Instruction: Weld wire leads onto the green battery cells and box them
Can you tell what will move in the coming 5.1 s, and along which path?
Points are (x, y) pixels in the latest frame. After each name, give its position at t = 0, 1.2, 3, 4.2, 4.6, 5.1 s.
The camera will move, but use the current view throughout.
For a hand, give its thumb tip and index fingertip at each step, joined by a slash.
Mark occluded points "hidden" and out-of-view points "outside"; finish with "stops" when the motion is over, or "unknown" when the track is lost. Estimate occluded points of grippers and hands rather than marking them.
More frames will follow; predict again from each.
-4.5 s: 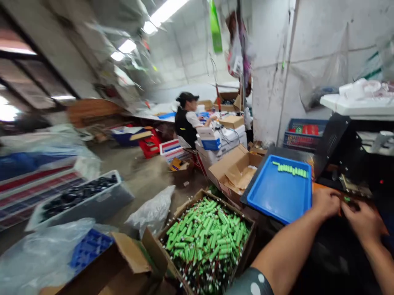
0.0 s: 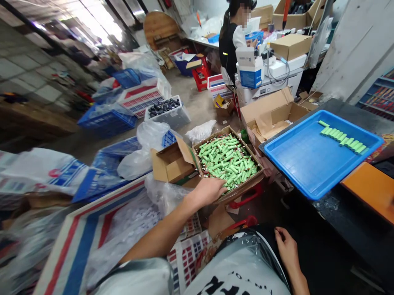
left hand: (226, 186)/(226, 183) (360, 252)/(373, 253) (368, 255)/(359, 251) outside outside outside
right hand: (277, 231)/(275, 229) outside outside outside outside outside

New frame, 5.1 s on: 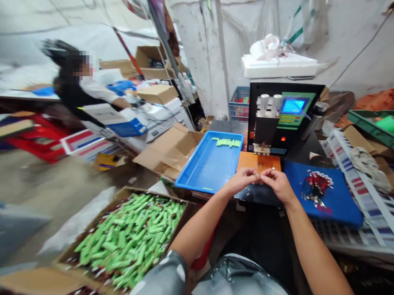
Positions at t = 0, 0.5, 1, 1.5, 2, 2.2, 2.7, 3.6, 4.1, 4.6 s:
green battery cell: (215, 138) (215, 138) (215, 138) (234, 159) (240, 164) (244, 163) (256, 160) stops
red and black wire lead: (262, 174) (267, 163) (269, 164) (265, 164) (264, 167) (265, 166) (266, 162) (265, 158) stops
right hand: (260, 176)/(260, 177) (264, 163)/(264, 165) (268, 162)/(268, 164) (268, 162)/(270, 164) (268, 161)/(271, 164) (268, 162)/(270, 164) (267, 161)/(268, 163) (263, 157)/(262, 157) stops

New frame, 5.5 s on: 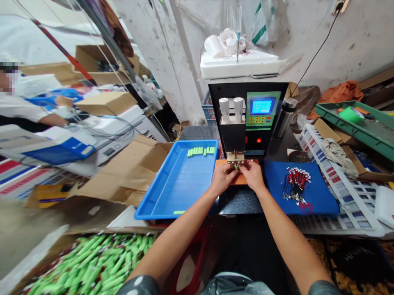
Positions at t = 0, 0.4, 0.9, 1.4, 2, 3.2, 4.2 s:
green battery cell: (236, 167) (236, 167) (236, 167) (236, 167) (240, 174) (234, 187) (237, 168)
red and black wire lead: (241, 165) (241, 164) (241, 164) (243, 166) (240, 188) (237, 197) (245, 170)
left hand: (238, 170)/(240, 167) (238, 170)/(240, 167) (237, 170)/(239, 168) (240, 171)/(241, 168) (243, 178)/(242, 177) (234, 187)/(233, 176) (239, 171)/(240, 171)
right hand: (239, 165)/(238, 163) (239, 164)/(238, 164) (238, 165)/(238, 164) (241, 168)/(241, 171) (236, 193)/(239, 197) (235, 199)/(238, 200) (245, 169)/(247, 170)

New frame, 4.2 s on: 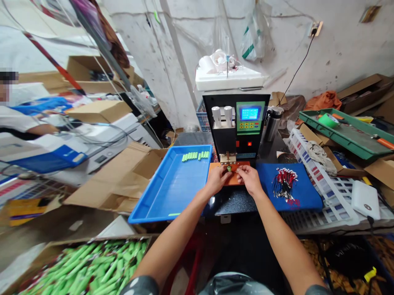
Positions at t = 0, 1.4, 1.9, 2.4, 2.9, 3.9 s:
left hand: (232, 172)/(233, 172) (229, 172)/(231, 171) (229, 172)/(231, 171) (230, 172)/(231, 171) (234, 172)/(232, 173) (202, 217)/(203, 210)
right hand: (236, 169)/(238, 170) (230, 165)/(232, 169) (230, 165)/(232, 169) (229, 165)/(231, 169) (242, 175)/(242, 176) (271, 175)/(269, 174)

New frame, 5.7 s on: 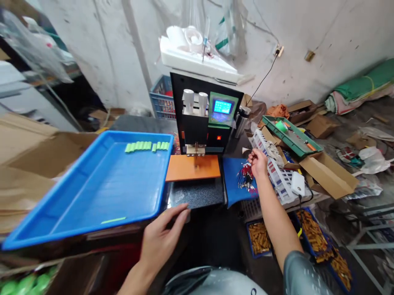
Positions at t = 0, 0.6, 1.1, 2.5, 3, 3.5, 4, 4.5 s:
green battery cell: (113, 220) (113, 220) (113, 220) (120, 209) (129, 182) (197, 161) stops
red and black wire lead: (250, 156) (216, 174) (199, 176) hidden (202, 166) (209, 162) (205, 157) (204, 158)
right hand: (253, 149)/(254, 153) (219, 164)/(219, 166) (201, 178)/(201, 178) unknown

